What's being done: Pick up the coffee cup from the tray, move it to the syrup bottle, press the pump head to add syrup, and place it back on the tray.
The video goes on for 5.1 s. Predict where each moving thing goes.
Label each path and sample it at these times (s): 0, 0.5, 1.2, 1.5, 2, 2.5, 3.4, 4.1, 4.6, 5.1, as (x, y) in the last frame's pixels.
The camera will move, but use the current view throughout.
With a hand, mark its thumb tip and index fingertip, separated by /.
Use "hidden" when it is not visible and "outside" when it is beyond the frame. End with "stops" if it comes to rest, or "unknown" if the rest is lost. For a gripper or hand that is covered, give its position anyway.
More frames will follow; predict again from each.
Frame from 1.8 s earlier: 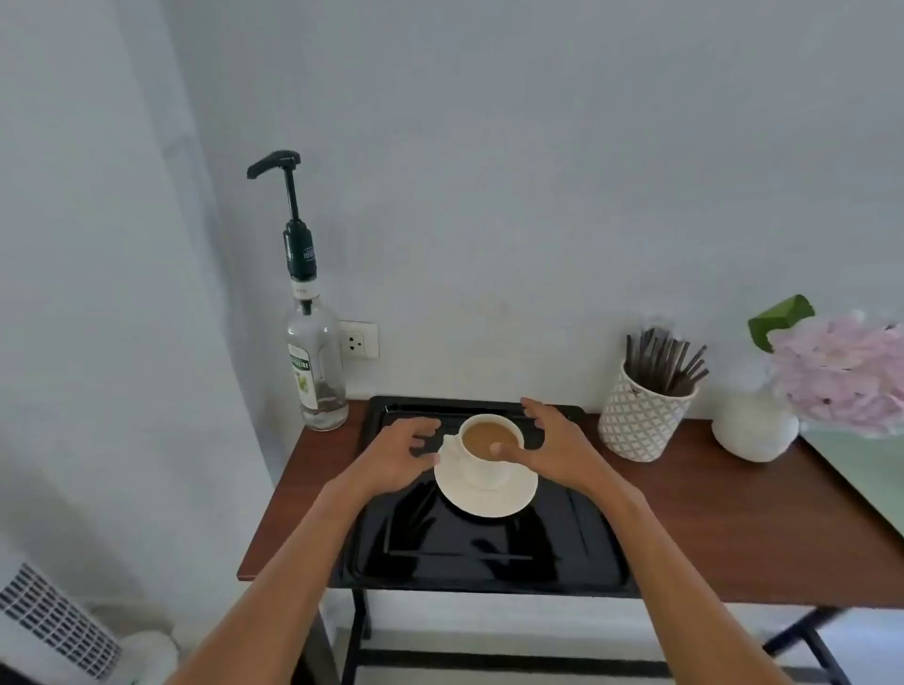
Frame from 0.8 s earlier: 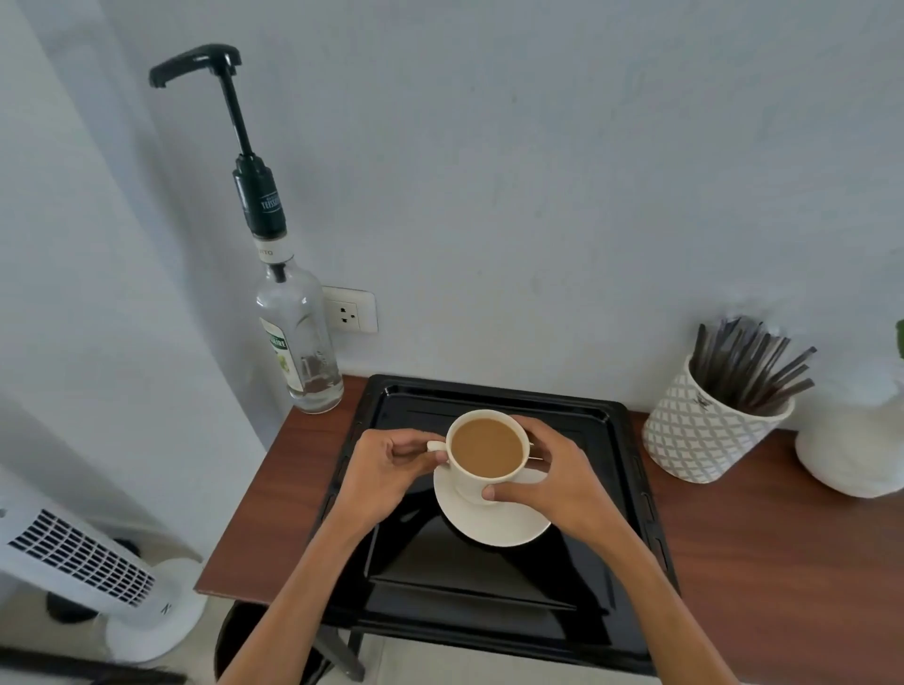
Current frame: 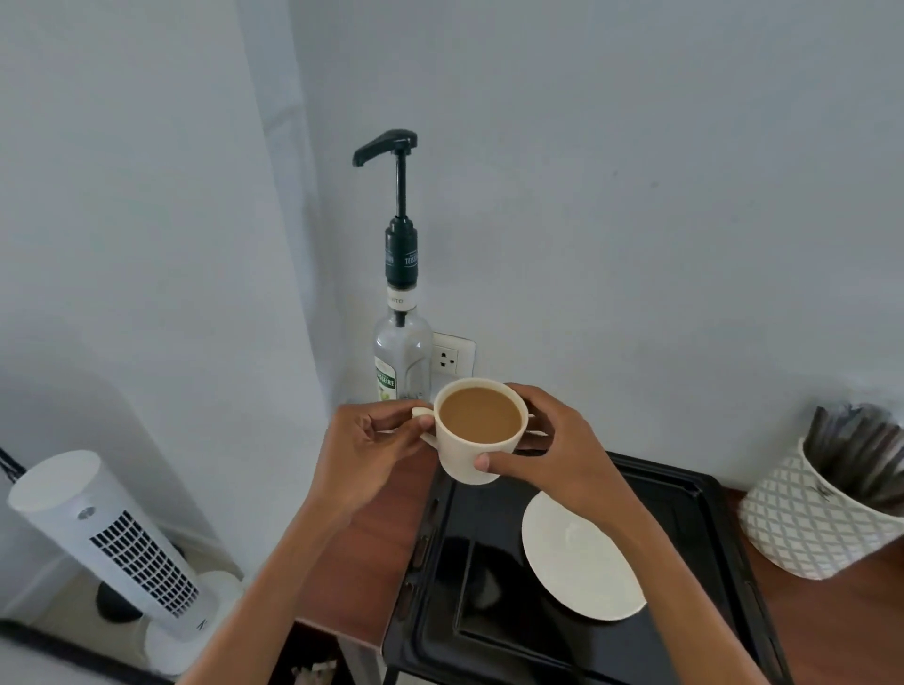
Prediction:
white coffee cup: (479, 428) (385, 365) (329, 269) (333, 254) (343, 238) (342, 221) (349, 223) (345, 211) (347, 212) (342, 205)
dark green syrup pump head: (390, 143) (390, 143) (392, 149) (390, 164) (397, 175) (397, 173) (391, 164) stops
left hand: (430, 413)/(443, 400) (336, 348)/(349, 339) (277, 254)/(289, 242) (285, 238)/(297, 228) (293, 221)/(307, 213) (293, 204)/(305, 192) (296, 205)/(309, 196) (291, 192)/(304, 182) (294, 193)/(305, 182) (292, 186)/(301, 174)
right hand: (472, 463)/(491, 393) (397, 395)/(411, 327) (371, 67)/(371, 129) (330, 84)/(350, 172) (344, 141)/(345, 175) (326, 108)/(337, 177) (312, 61)/(334, 171) (309, 57)/(334, 176) (321, 45)/(332, 163) (322, 43)/(332, 167)

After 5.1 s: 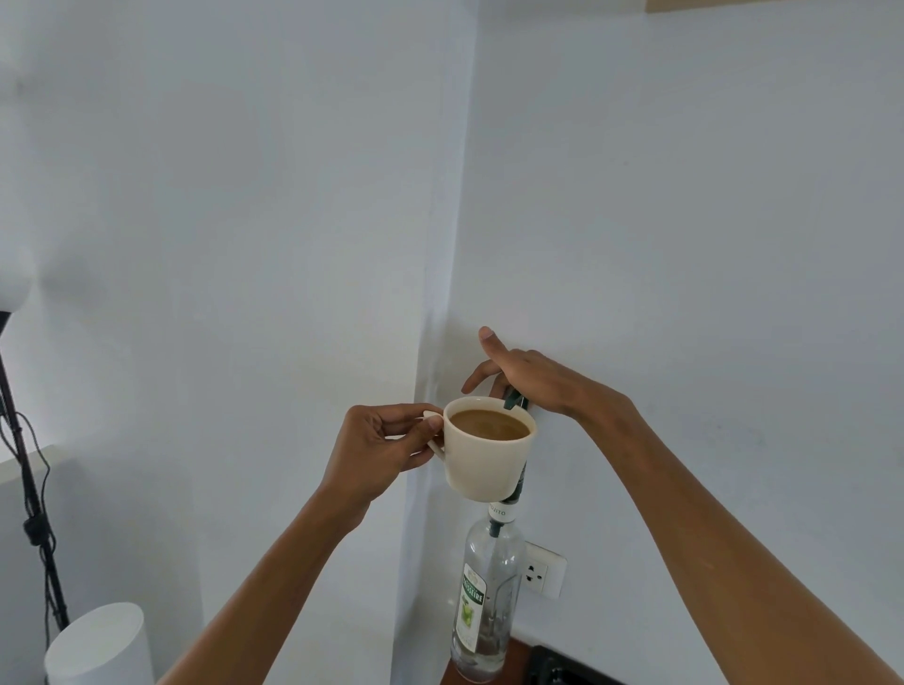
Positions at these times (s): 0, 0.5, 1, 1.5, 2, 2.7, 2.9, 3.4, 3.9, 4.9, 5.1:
white coffee cup: (487, 446) (488, 449) (491, 447) (488, 447) (481, 457) (493, 475) (517, 507) (628, 625) outside outside outside
left hand: (440, 417)/(449, 409) (441, 419)/(452, 411) (440, 418)/(452, 409) (437, 420)/(449, 412) (433, 425)/(444, 417) (444, 447)/(458, 440) (464, 477)/(479, 470) (567, 583)/(585, 577) outside outside outside
right hand: (484, 324)/(461, 391) (481, 329)/(463, 398) (480, 334)/(465, 398) (476, 335)/(466, 403) (477, 333)/(459, 402) (524, 316)/(507, 354) (579, 385)/(563, 382) (664, 648)/(646, 577) outside outside outside

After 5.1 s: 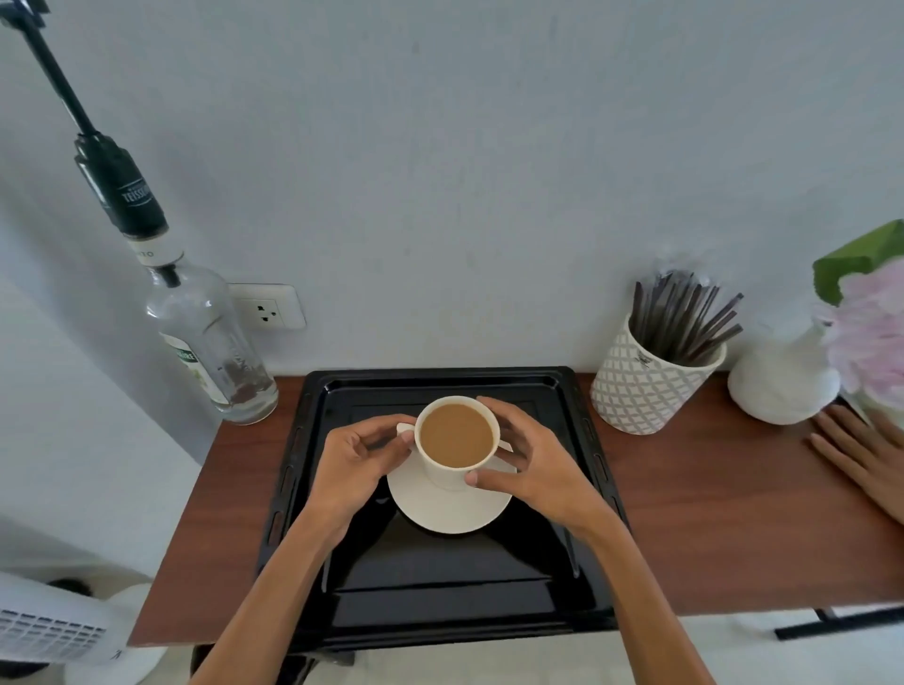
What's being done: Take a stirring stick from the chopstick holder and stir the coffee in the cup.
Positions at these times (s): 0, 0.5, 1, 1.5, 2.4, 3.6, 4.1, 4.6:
brown stirring stick: hidden hidden (723, 327) (698, 266) (469, 416) (481, 416) (493, 415) (507, 413)
right hand: (464, 481)/(476, 405) (625, 368)/(627, 355) (688, 346)/(685, 368) (704, 227)/(680, 250) (465, 379)/(462, 412) (484, 377)/(482, 415) (495, 372)/(498, 411) (512, 371)/(513, 408)

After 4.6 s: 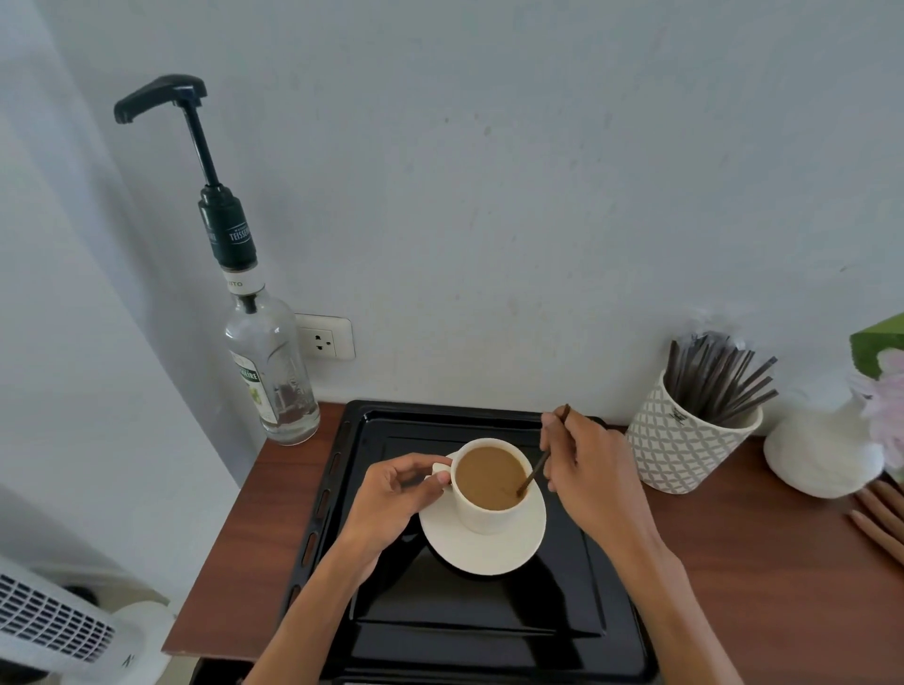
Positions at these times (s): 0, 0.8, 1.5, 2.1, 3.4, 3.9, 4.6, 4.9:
brown stirring stick: (542, 456) (523, 438) (548, 463) (540, 465) (516, 461) (517, 457) (532, 456) (559, 463)
left hand: (448, 472)/(456, 460) (448, 474)/(455, 462) (448, 475)/(455, 463) (449, 474)/(456, 462) (448, 476)/(454, 464) (447, 477)/(455, 464) (404, 463)/(411, 447) (370, 465)/(380, 452)
right hand: (550, 415)/(548, 452) (537, 414)/(527, 438) (561, 432)/(552, 461) (555, 443)/(546, 481) (536, 428)/(525, 466) (537, 426)/(524, 464) (568, 428)/(545, 459) (601, 438)/(566, 464)

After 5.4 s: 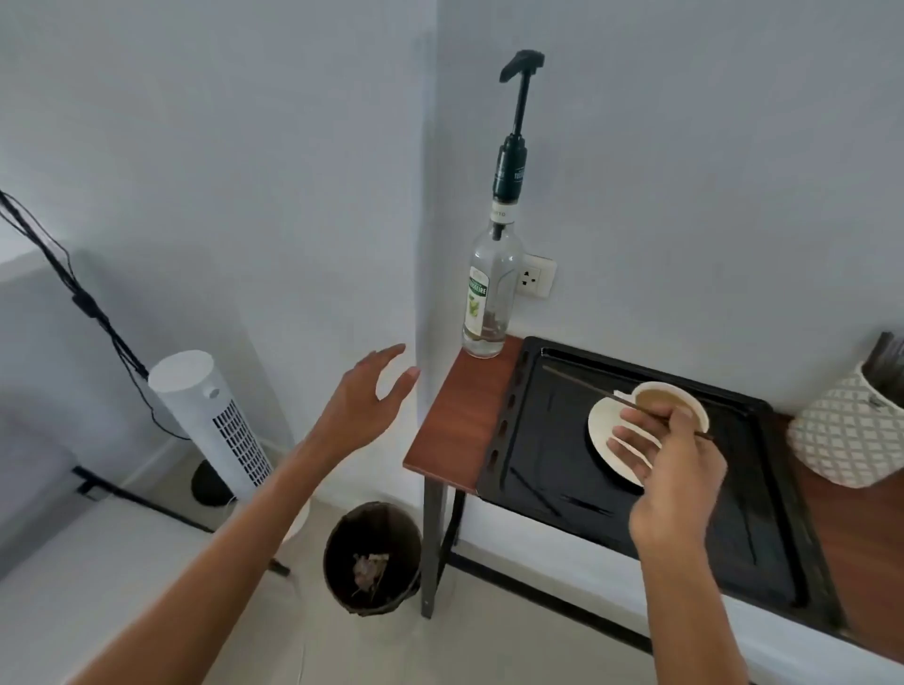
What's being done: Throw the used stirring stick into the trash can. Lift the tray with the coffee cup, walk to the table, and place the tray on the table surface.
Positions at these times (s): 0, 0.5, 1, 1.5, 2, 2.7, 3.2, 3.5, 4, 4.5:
brown stirring stick: (621, 400) (417, 397) (368, 455) (380, 517) hidden hidden hidden hidden hidden hidden
left hand: (413, 367)/(401, 346) (325, 391)/(312, 348) (350, 427)/(345, 374) (373, 440)/(356, 386) (375, 439)/(353, 392) (364, 438)/(359, 397) (315, 478)/(318, 440) (278, 475)/(281, 436) (284, 397)/(273, 351) (448, 440)/(427, 364)
right hand: (676, 414)/(641, 407) (451, 397)/(426, 400) (381, 451)/(369, 452) (391, 512)/(383, 515) (395, 536)/(390, 540) (403, 544)/(406, 537) (372, 497)/(385, 498) (337, 459)/(361, 460) (340, 388)/(372, 386) (531, 407)/(565, 378)

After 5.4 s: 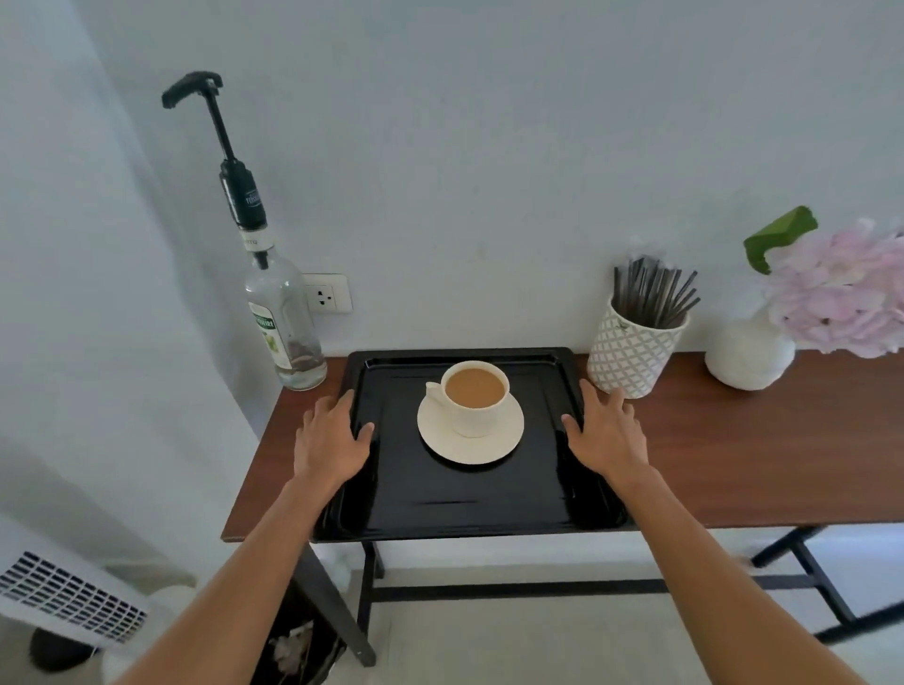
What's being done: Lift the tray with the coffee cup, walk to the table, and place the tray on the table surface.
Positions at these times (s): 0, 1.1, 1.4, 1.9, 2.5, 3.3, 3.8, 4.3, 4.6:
white coffee cup: (473, 397) (465, 410) (449, 425) (378, 478) (120, 645) outside hidden hidden hidden
black rectangular tray: (468, 441) (464, 456) (453, 471) (392, 527) (177, 683) outside hidden hidden hidden
white saucer: (470, 424) (464, 437) (449, 453) (385, 509) (151, 672) outside hidden hidden hidden
left hand: (368, 423)/(347, 389) (339, 435)/(327, 409) (315, 465)/(300, 436) (216, 573)/(188, 541) outside unknown
right hand: (568, 416)/(588, 385) (577, 422)/(581, 391) (567, 428)/(568, 395) (507, 444)/(501, 406) (314, 528)/(298, 475) outside outside unknown

